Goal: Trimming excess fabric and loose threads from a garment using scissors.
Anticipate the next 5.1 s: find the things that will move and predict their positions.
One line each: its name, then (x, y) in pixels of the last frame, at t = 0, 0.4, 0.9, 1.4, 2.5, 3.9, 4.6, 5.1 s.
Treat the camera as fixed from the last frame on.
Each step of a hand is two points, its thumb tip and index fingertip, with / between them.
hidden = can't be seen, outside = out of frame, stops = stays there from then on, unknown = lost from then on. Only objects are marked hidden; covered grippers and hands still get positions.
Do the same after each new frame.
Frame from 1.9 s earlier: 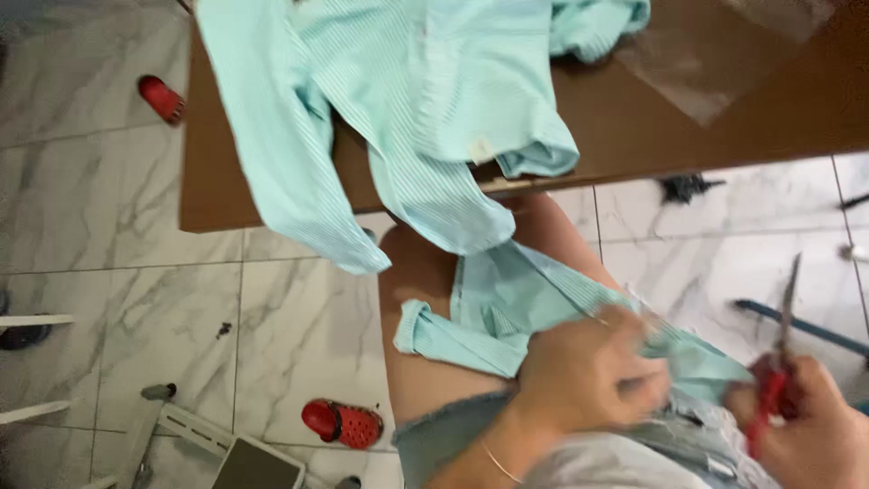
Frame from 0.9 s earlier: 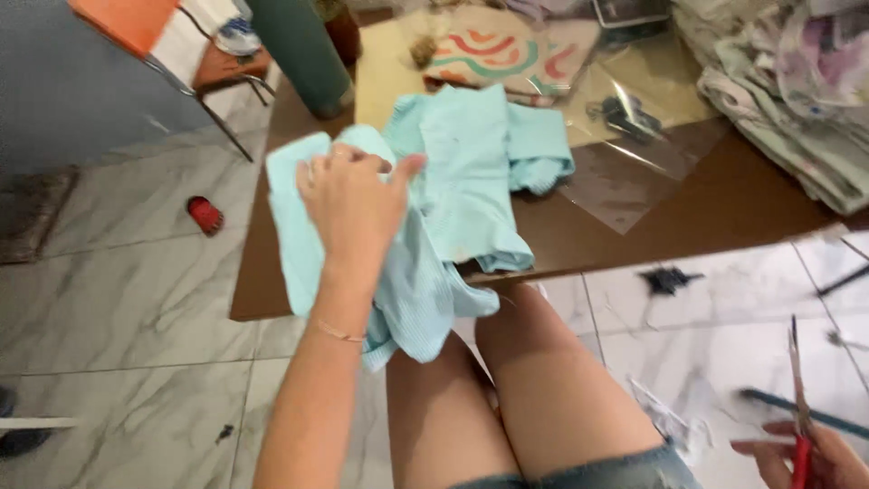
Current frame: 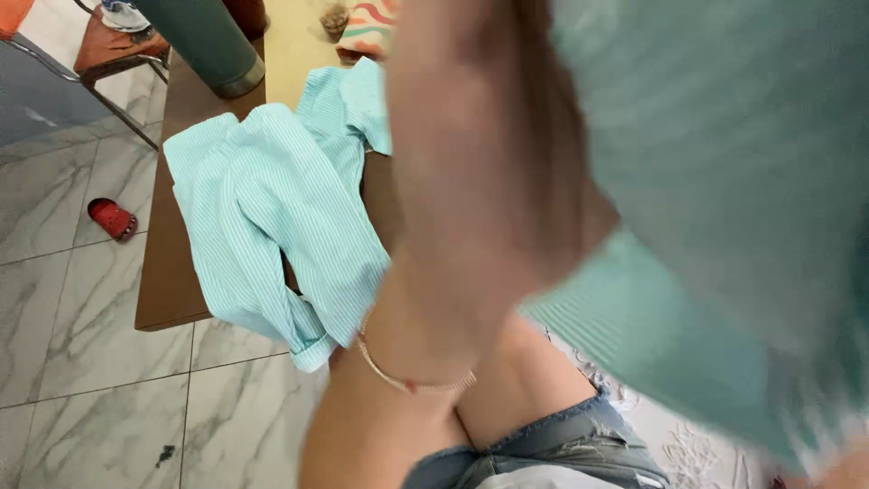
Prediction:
red-handled scissors: (736, 359) (740, 355) (512, 383) (503, 394) (724, 268) (546, 349) (678, 317) (683, 318)
mint striped baby pants: (706, 231) (537, 369) (514, 354) (514, 355) (526, 342) (503, 356) (542, 348) (547, 351)
left hand: (597, 9)/(558, 2) (466, 346)/(459, 342) (479, 394)/(451, 383) (481, 405)/(471, 392) (508, 358)/(503, 339) (473, 383)/(457, 381) (479, 366)/(468, 368) (491, 367)/(480, 379)
right hand: (745, 374)/(754, 377) (673, 389)/(699, 382) (497, 432)/(505, 400) (502, 444)/(505, 405) (654, 256)/(695, 266) (503, 398)/(528, 380) (606, 339)/(649, 332) (606, 345)/(654, 335)

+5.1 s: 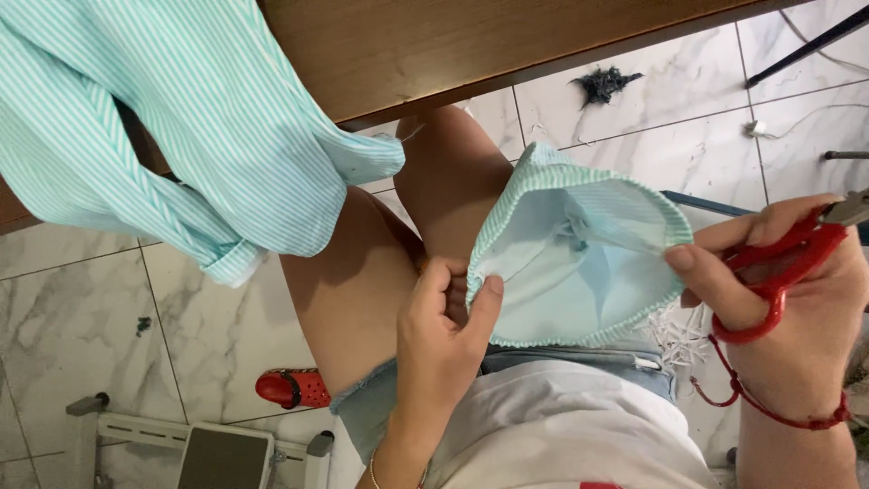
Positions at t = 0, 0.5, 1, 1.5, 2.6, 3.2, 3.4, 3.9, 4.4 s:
red-handled scissors: (828, 220) (765, 246) (691, 240) (650, 242) (631, 258) (669, 218) (690, 221) (644, 222) (612, 234)
mint striped baby pants: (570, 251) (553, 253) (525, 270) (518, 271) (526, 293) (436, 291) (418, 292) (460, 306) (421, 293)
left hand: (495, 282)/(479, 295) (532, 288)/(571, 311) (453, 289)/(456, 278) (456, 283)/(461, 281) (504, 333)/(474, 249) (562, 258)/(557, 236) (524, 251)/(531, 255) (481, 208)/(457, 222) (547, 293)/(529, 282)
right hand: (670, 251)/(760, 243) (635, 294)/(709, 277) (583, 301)/(640, 278) (561, 296)/(606, 278) (650, 345)/(598, 320) (625, 251)/(646, 253) (640, 256)/(663, 258) (603, 261)/(620, 257) (566, 295)/(590, 259)

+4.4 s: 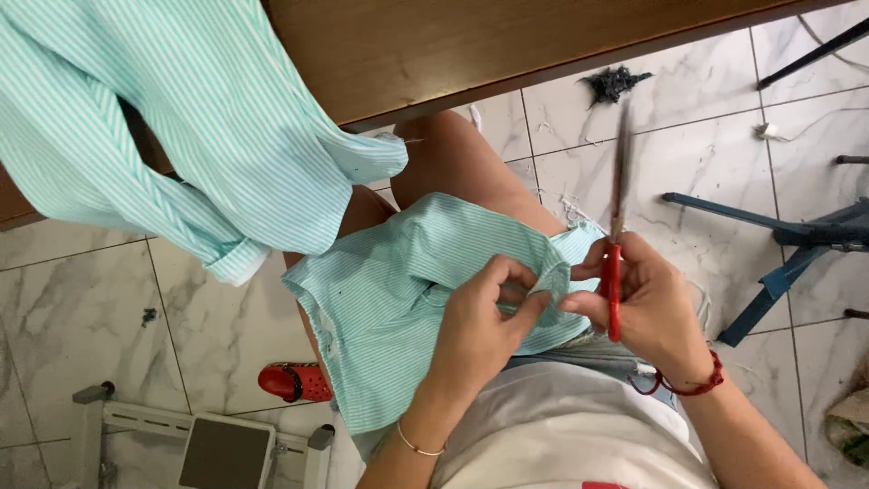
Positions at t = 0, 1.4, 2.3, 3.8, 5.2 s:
red-handled scissors: (615, 238) (660, 304) (646, 303) (632, 296) (625, 287)
mint striped baby pants: (421, 292) (446, 271) (449, 275) (442, 275) (443, 269)
left hand: (548, 296)/(530, 284) (599, 242)/(581, 190) (599, 251)/(571, 185) (590, 256)/(569, 191) (583, 240)/(579, 214)
right hand: (567, 298)/(593, 262) (621, 352)/(662, 313) (615, 346)/(658, 308) (600, 340)/(637, 297) (600, 329)/(629, 298)

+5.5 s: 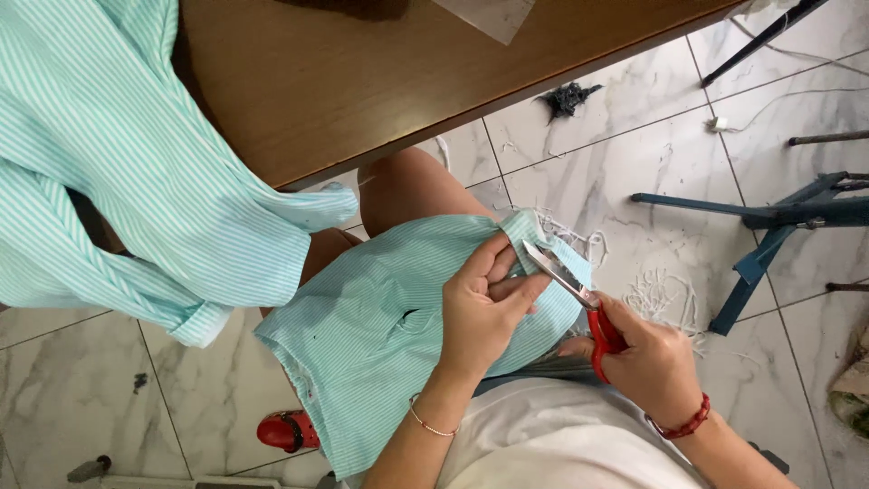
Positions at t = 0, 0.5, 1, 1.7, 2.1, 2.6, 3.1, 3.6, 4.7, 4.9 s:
red-handled scissors: (587, 299) (584, 294) (632, 237) (616, 243) (646, 242) (614, 241) (614, 292) (605, 303) (576, 257) (590, 251)
mint striped baby pants: (405, 310) (401, 309) (406, 328) (399, 332) (400, 330) (400, 335) (400, 322) (382, 328) (376, 331) (388, 322)
left hand: (547, 280)/(524, 233) (539, 278)/(522, 238) (533, 357)/(529, 347) (516, 318)/(492, 339) (521, 319)/(505, 336) (537, 325)/(544, 307) (512, 265)/(501, 236) (454, 240)/(459, 208) (461, 263)/(458, 252) (485, 274)/(458, 225)
right hand: (561, 348)/(589, 302) (564, 342)/(585, 306) (566, 293)/(604, 286) (558, 279)/(594, 277) (578, 270)/(609, 268) (560, 271)/(589, 276) (596, 340)/(627, 322) (591, 349)/(612, 323) (521, 289)/(545, 270) (543, 287)/(565, 263)

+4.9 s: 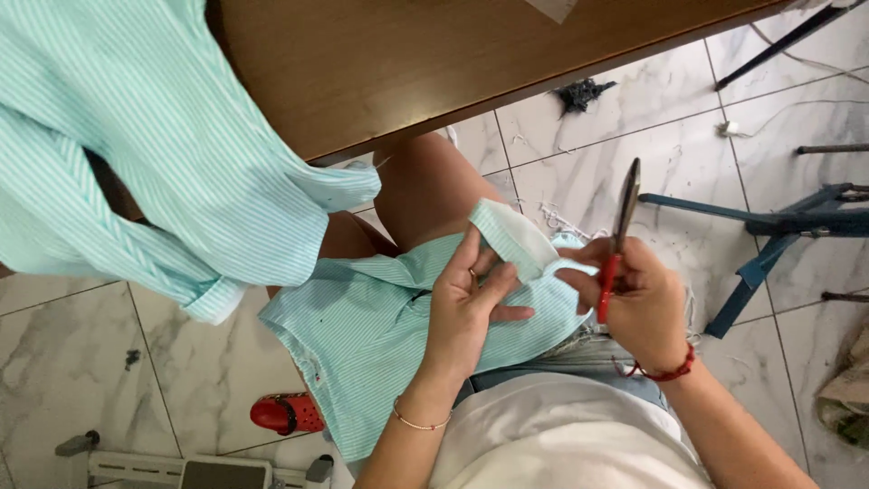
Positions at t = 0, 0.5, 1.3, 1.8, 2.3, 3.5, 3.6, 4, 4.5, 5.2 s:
red-handled scissors: (615, 246) (609, 315) (595, 294) (590, 282) (595, 287) (587, 277) (585, 274) (593, 278) (586, 274) (578, 264)
left hand: (509, 263)/(481, 212) (520, 263)/(481, 198) (536, 272)/(497, 208) (545, 277)/(508, 213) (540, 260)/(494, 204) (552, 265)/(510, 210) (553, 265)/(510, 209) (537, 248)/(519, 206) (556, 264)/(503, 200) (550, 260)/(497, 199)
right hand: (563, 279)/(588, 256) (593, 363)/(621, 329) (577, 336)/(607, 308) (564, 330)/(603, 296) (570, 334)/(607, 300) (558, 326)/(604, 293) (557, 324)/(600, 291) (568, 324)/(605, 299) (556, 325)/(598, 286) (547, 316)/(593, 281)

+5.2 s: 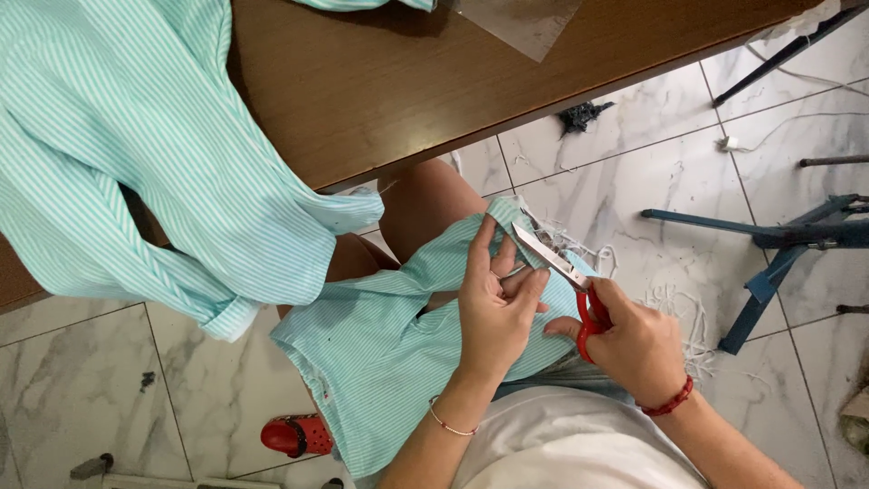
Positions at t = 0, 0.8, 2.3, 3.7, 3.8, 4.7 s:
red-handled scissors: (576, 278) (578, 279) (640, 231) (648, 292) (608, 296) (630, 292)
mint striped baby pants: (414, 323) (414, 324) (421, 318) (382, 349) (386, 346) (401, 333)
left hand: (544, 275)/(493, 218) (551, 278)/(498, 216) (528, 287)/(508, 228) (536, 332)/(527, 322) (534, 329)/(517, 323) (543, 312)/(536, 324)
right hand: (547, 330)/(591, 295) (551, 325)/(590, 294) (591, 280)/(609, 264) (584, 319)/(607, 303) (576, 353)/(583, 305) (600, 334)/(604, 312)

